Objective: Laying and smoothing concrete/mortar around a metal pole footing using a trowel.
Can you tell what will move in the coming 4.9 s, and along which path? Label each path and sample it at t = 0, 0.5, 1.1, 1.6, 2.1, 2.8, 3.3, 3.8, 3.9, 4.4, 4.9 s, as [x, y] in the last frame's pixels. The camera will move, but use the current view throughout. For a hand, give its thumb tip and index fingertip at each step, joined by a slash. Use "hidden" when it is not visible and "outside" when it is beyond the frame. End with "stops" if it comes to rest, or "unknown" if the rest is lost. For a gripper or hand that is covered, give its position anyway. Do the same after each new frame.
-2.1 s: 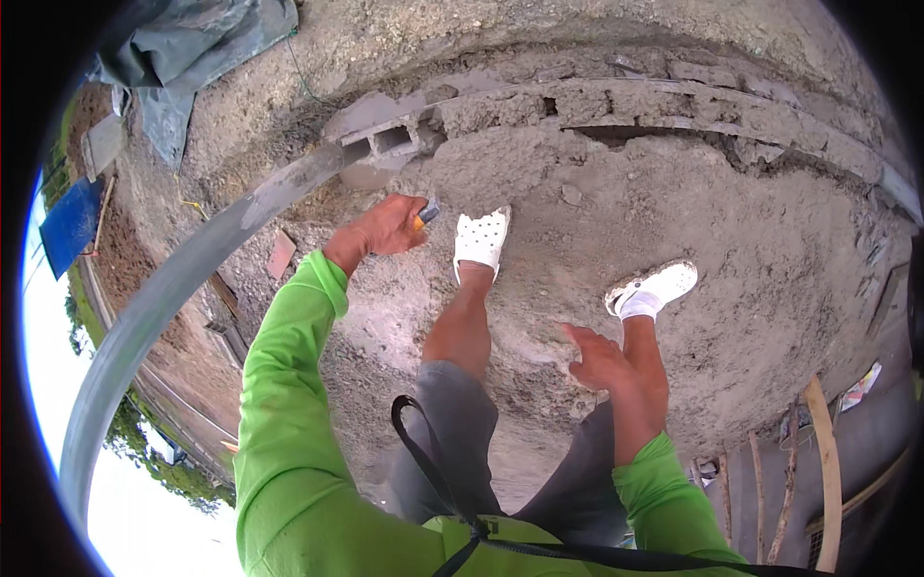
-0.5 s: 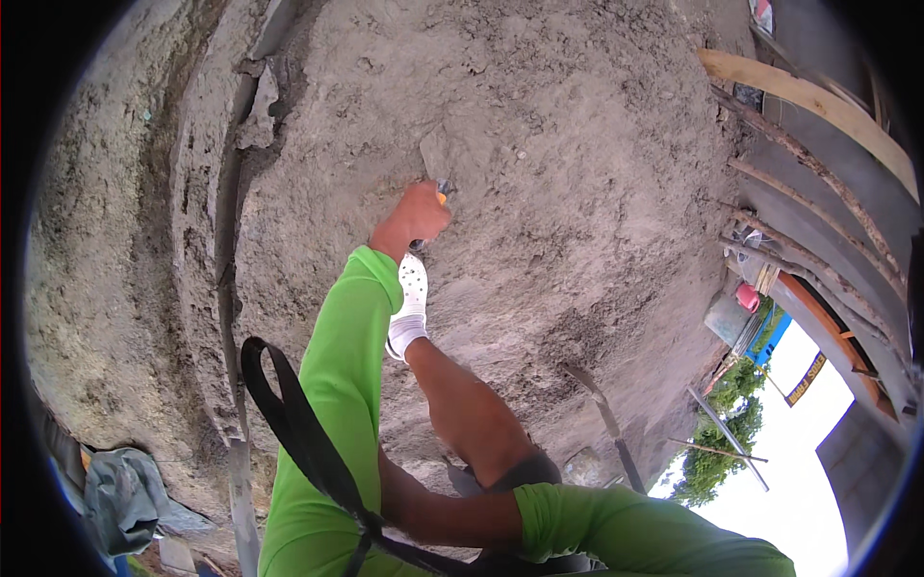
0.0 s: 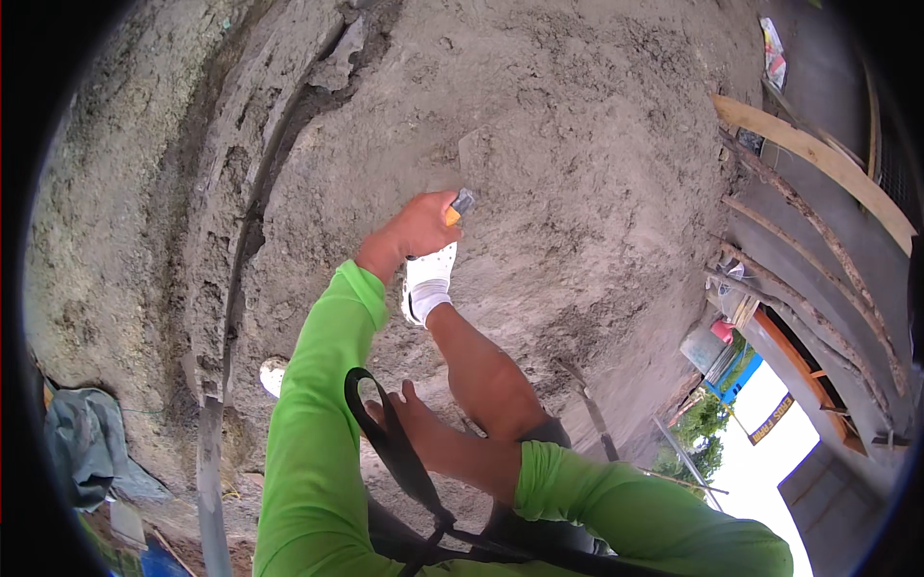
trowel with orange handle: [474, 176] [237, 397] [202, 407] [369, 177] [510, 174] [219, 379] [241, 450] [367, 514] [380, 517] [432, 532] [400, 523]
left hand: [468, 230]/[465, 210] [256, 441]/[246, 430] [221, 440]/[215, 434] [346, 235]/[341, 220] [497, 223]/[494, 207] [240, 416]/[231, 408] [276, 484]/[270, 475] [393, 531]/[399, 527] [407, 534]/[414, 531] [454, 539]/[458, 537] [424, 536]/[427, 532]
right hand: [387, 440]/[368, 421] [425, 421]/[389, 396] [419, 412]/[391, 383] [395, 435]/[365, 409] [395, 422]/[378, 404] [420, 419]/[384, 394] [484, 397]/[483, 363] [390, 462]/[380, 432] [383, 474]/[366, 449] [541, 451]/[540, 423] [409, 511]/[401, 492]

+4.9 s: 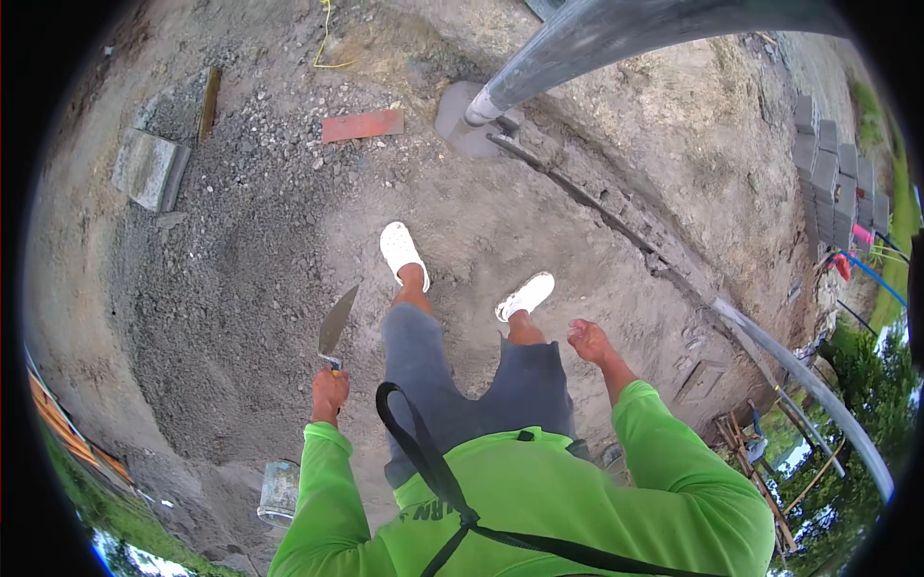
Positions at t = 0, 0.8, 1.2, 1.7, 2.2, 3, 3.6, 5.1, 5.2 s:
trowel with orange handle: [333, 332] [311, 373] [347, 384] [324, 361] [339, 377] [284, 374] [257, 322] [459, 148] [479, 145]
left hand: [343, 372]/[332, 374] [325, 413]/[319, 418] [358, 422]/[351, 429] [342, 403]/[332, 411] [358, 415]/[350, 420] [296, 407]/[291, 408] [272, 366]/[268, 374] [402, 186]/[405, 176] [417, 179]/[423, 169]
right hand: [570, 336]/[570, 325] [539, 305]/[541, 298] [586, 324]/[583, 314] [582, 334]/[579, 322] [586, 336]/[586, 321] [515, 312]/[518, 301] [521, 312]/[521, 301] [560, 411]/[559, 408] [554, 414]/[552, 412]

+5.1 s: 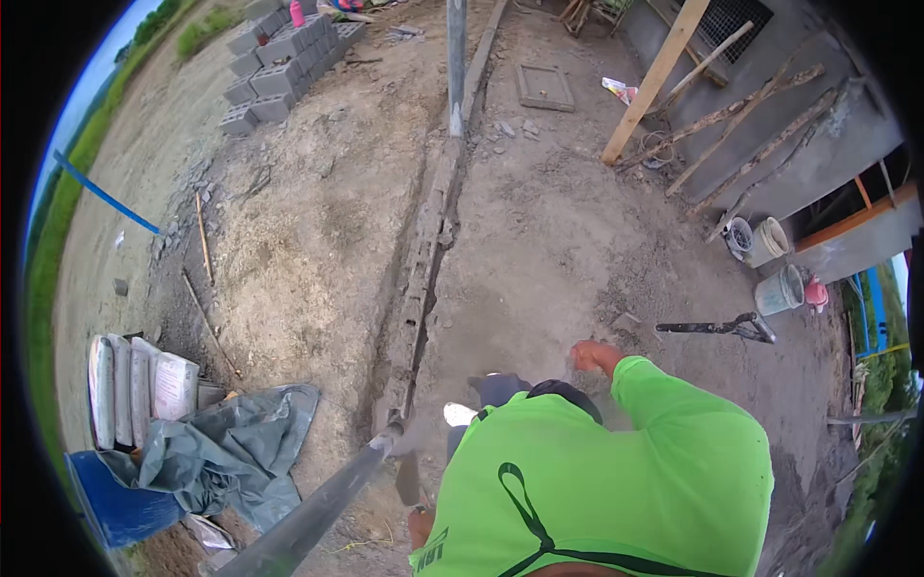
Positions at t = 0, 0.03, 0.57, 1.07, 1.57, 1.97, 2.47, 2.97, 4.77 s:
trowel with orange handle: [409, 483] [404, 475] [418, 380] [436, 281] [456, 192] [431, 198] [402, 236] [406, 234] [363, 208]
left hand: [434, 509]/[430, 506] [428, 504]/[424, 500] [381, 421]/[375, 421] [501, 298]/[494, 297] [430, 207]/[423, 204] [414, 218]/[402, 221] [394, 256]/[383, 263] [399, 261]/[393, 265] [365, 217]/[364, 223]
right hand: [578, 364]/[579, 358] [581, 369]/[583, 363] [588, 372]/[586, 372] [599, 338]/[597, 336] [546, 412]/[545, 406] [569, 373]/[572, 365] [593, 383]/[587, 382] [598, 369]/[593, 359] [448, 81]/[444, 83]

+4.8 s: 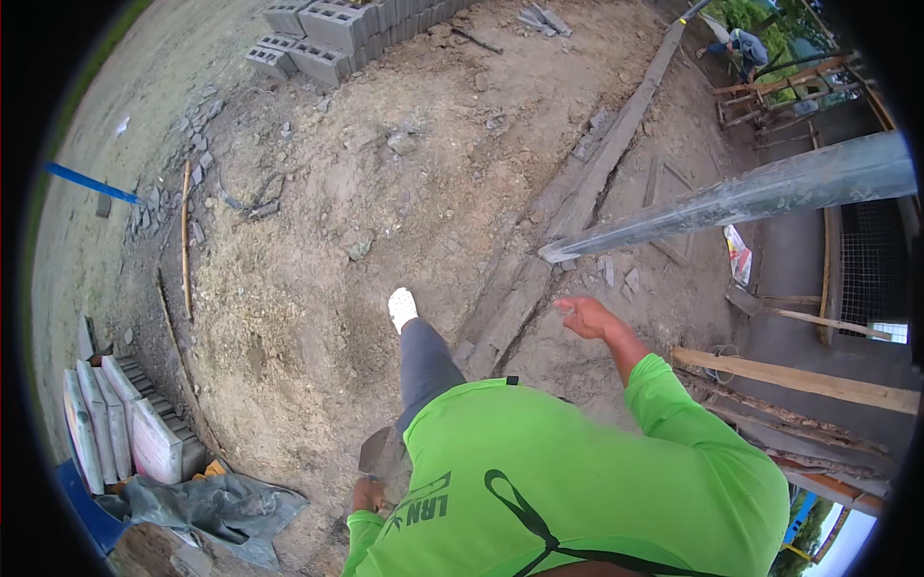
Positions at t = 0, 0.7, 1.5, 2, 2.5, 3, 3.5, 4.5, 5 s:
trowel with orange handle: [378, 456] [374, 83] outside outside outside outside [585, 16] [585, 31] [584, 31]
left hand: [382, 488]/[380, 493] [376, 109]/[371, 115] outside outside outside outside [604, 10]/[605, 12] [602, 22]/[602, 24] [599, 20]/[599, 22]
right hand: [565, 328]/[557, 311] [586, 184]/[585, 187] [641, 90]/[637, 97] [658, 47]/[655, 52] [622, 3]/[623, 6] [581, 1]/[581, 1] [577, 24]/[578, 31] [562, 35]/[565, 35] [558, 28]/[559, 27]

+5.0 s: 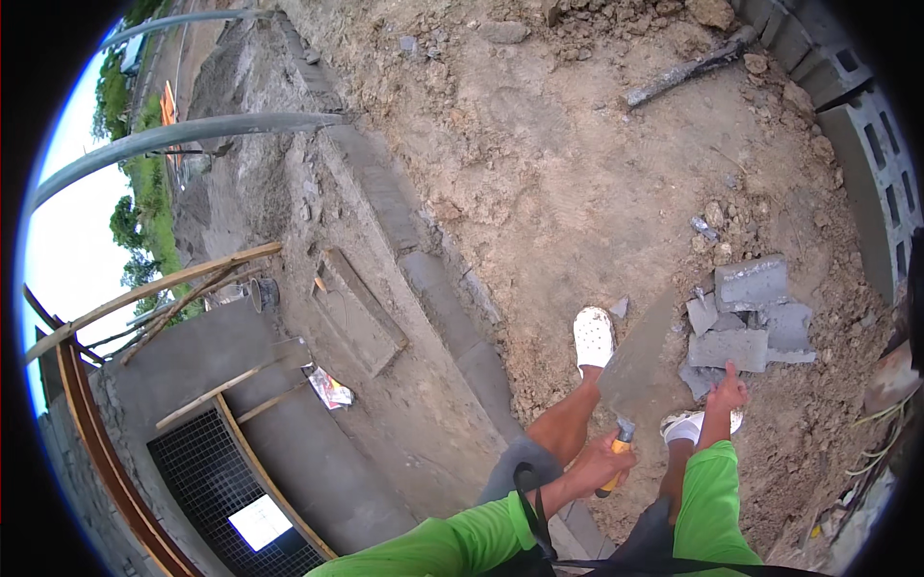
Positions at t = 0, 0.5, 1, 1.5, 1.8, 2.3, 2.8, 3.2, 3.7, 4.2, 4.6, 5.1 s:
trowel with orange handle: [632, 375] [617, 363] [617, 374] [479, 378] [360, 364] [505, 382] [637, 322] [667, 273] [671, 269] [683, 329] [566, 352] [457, 339]
flat rectangular concrete block piece: [728, 349] [722, 346] [720, 358] [637, 42] hidden hidden hidden hidden hidden hidden hidden hidden
bunch of small flat concrete shards: [699, 379] [699, 379] [699, 379] [699, 379] [699, 379] [699, 379] [710, 372] [679, 380] [707, 337] [687, 404] [807, 385] hidden
left hand: [636, 458]/[631, 452] [623, 459]/[621, 447] [628, 453]/[623, 449] [507, 488]/[509, 476] [410, 465]/[416, 456] [544, 477]/[537, 471] [660, 401]/[653, 394] [683, 332]/[673, 328] [687, 333]/[679, 322] [674, 433]/[661, 406] [588, 448]/[563, 434] [504, 433]/[498, 429]
right hand: [736, 365]/[745, 378] [729, 351]/[736, 358] [727, 370]/[734, 372] [672, 64]/[681, 29] [151, 127]/[142, 85] [741, 392]/[747, 383] [712, 384]/[734, 384] [682, 396]/[694, 380] [719, 356]/[722, 329] [700, 416]/[700, 373] [808, 379]/[805, 368] [343, 137]/[375, 96]

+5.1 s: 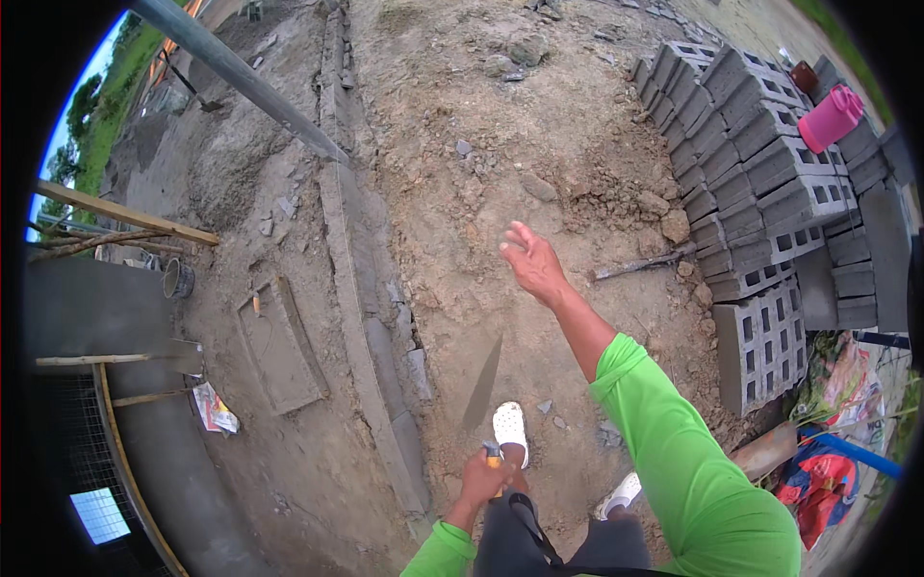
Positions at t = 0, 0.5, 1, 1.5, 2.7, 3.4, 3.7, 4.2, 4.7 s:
trowel with orange handle: [481, 400] [563, 417] [558, 426] [544, 424] [583, 443] [475, 474] [635, 371] [680, 438] [657, 437]
rusty reddish rectangular sheet: [765, 450] [765, 450] [765, 450] [765, 450] [765, 450] [765, 450] [762, 455] [753, 498] [710, 571]
left hand: [508, 467]/[500, 465] [582, 468]/[572, 464] [578, 478]/[571, 474] [572, 469]/[563, 467] [566, 479]/[558, 478] [477, 525]/[467, 527] [613, 408]/[609, 399] [650, 443]/[653, 437] [618, 457]/[620, 451]
right hand: [500, 248]/[514, 224] [625, 453]/[635, 434] [610, 437]/[612, 417] [613, 438]/[613, 429] [691, 538]/[701, 530] [755, 453]/[756, 437] [761, 444]/[762, 439] [771, 524]/[771, 520] outside

